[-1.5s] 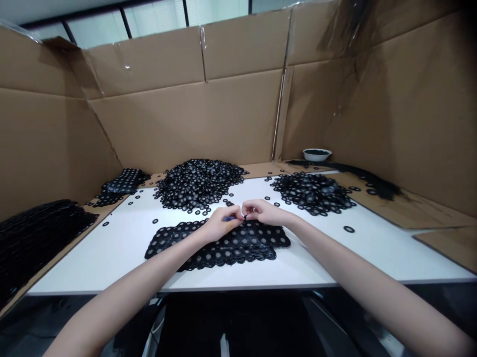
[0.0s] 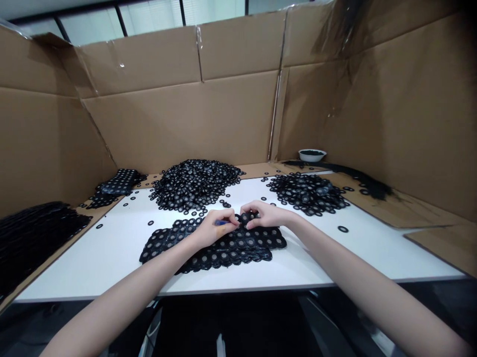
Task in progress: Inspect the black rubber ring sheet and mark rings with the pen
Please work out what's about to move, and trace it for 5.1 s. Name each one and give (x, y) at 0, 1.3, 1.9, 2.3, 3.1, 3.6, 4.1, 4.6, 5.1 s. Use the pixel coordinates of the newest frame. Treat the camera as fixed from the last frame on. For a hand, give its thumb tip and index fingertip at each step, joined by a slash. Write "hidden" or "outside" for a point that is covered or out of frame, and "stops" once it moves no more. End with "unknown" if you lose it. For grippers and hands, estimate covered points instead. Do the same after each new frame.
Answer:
blue pen: (224, 222) (223, 219) (216, 220) (221, 223) (223, 229) (226, 230) (229, 232) (227, 229) (227, 227)
left hand: (238, 225)/(237, 228) (239, 223)/(238, 222) (234, 223)/(230, 225) (238, 229)/(233, 229) (240, 232)/(237, 236) (242, 234)/(240, 239) (243, 236)/(242, 241) (244, 232)/(243, 236) (243, 230)/(244, 234)
right hand: (246, 227)/(244, 221) (249, 239)/(238, 220) (249, 239)/(241, 222) (250, 240)/(240, 222) (251, 241)/(243, 225) (250, 242)/(242, 225) (250, 242)/(241, 224) (252, 244)/(241, 223) (254, 246)/(238, 220)

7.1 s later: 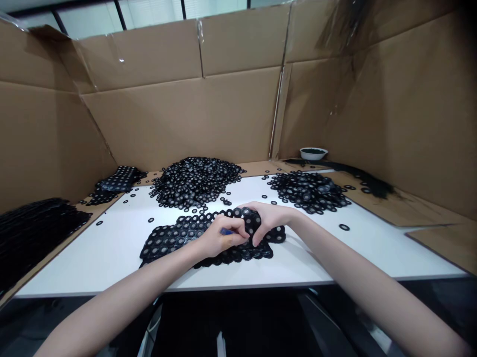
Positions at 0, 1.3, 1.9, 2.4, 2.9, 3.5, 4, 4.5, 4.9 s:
blue pen: (229, 232) (218, 216) (220, 213) (223, 218) (226, 218) (239, 234) (238, 229) (237, 236) (226, 214)
left hand: (246, 240)/(242, 244) (236, 221)/(232, 221) (234, 215)/(232, 217) (236, 218)/(235, 224) (237, 220)/(238, 224) (234, 203)/(261, 205) (233, 198)/(258, 196) (234, 198)/(263, 204) (220, 190)/(245, 196)
right hand: (257, 248)/(239, 224) (259, 241)/(237, 215) (241, 221)/(242, 218) stops

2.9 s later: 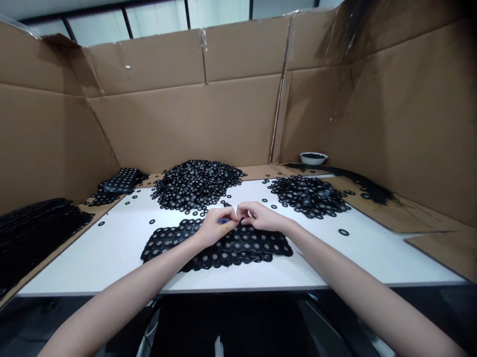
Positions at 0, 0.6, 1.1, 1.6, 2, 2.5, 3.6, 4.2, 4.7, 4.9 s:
blue pen: (226, 220) (238, 237) (237, 231) (237, 238) (226, 217) (229, 220) (220, 219) (225, 222) (228, 227) (227, 223)
left hand: (237, 222)/(238, 226) (234, 206)/(261, 208) (233, 200)/(258, 199) (234, 201)/(263, 207) (221, 193)/(245, 199) (221, 195)/(245, 208) (235, 220)/(238, 223) (240, 224)/(238, 227) (242, 229)/(242, 234) (243, 228)/(242, 230)

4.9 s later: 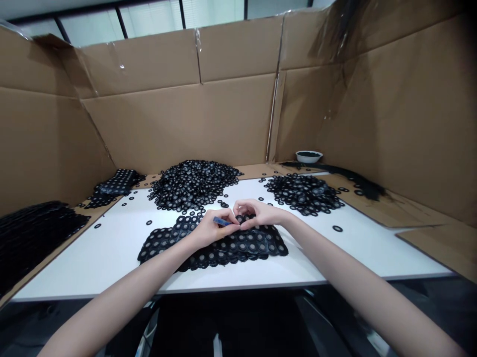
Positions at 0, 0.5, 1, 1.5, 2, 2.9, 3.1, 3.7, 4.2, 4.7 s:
blue pen: (223, 222) (219, 219) (211, 219) (217, 224) (218, 226) (220, 227) (220, 225) (219, 225) (218, 228) (219, 230)
left hand: (239, 227)/(238, 229) (233, 226)/(233, 226) (229, 225)/(225, 227) (233, 231)/(230, 232) (233, 233)/(231, 235) (236, 233)/(234, 236) (234, 227)/(234, 231) (233, 227)/(231, 231) (234, 234)/(231, 236) (234, 236)/(233, 240)
right hand: (242, 231)/(240, 219) (245, 241)/(235, 219) (245, 240)/(233, 217) (246, 240)/(232, 216) (246, 242)/(232, 216) (245, 237)/(235, 216) (242, 232)/(232, 210) (243, 241)/(230, 212) (244, 240)/(229, 209) (244, 241)/(228, 207)

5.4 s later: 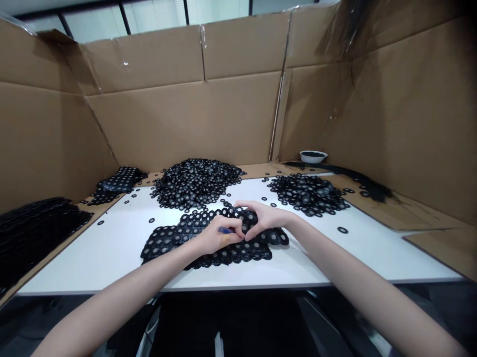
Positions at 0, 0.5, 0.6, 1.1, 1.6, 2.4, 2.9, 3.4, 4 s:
blue pen: (227, 231) (216, 217) (216, 216) (220, 212) (220, 213) (221, 215) stops
left hand: (242, 238)/(241, 243) (236, 225)/(232, 226) (236, 224)/(231, 224) (231, 214)/(230, 214) (230, 214)/(230, 213) (230, 216)/(229, 220) stops
right hand: (248, 241)/(231, 207) (248, 229)/(237, 214) (245, 222)/(236, 212) (240, 221)/(238, 216) (238, 213)/(236, 213) (239, 214)/(238, 215) stops

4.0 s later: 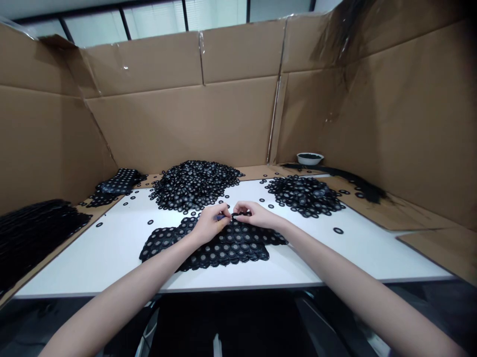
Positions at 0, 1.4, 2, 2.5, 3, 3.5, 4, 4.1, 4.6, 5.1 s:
blue pen: (221, 217) (218, 219) (218, 220) (221, 221) (219, 220) (218, 218) (215, 220) (212, 219) (216, 224) (221, 228)
left hand: (228, 218)/(229, 222) (231, 222)/(229, 226) (230, 222)/(229, 227) (230, 224)/(230, 228) (232, 224)/(230, 227) (232, 222)/(231, 225) (231, 222)/(226, 225) (230, 222)/(225, 225) (231, 228)/(228, 232) (234, 231)/(231, 238)
right hand: (237, 218)/(236, 216) (236, 223)/(235, 220) (237, 223)/(234, 220) (238, 224)/(233, 222) (239, 224)/(233, 222) (236, 230)/(232, 217) (237, 234)/(235, 219) stops

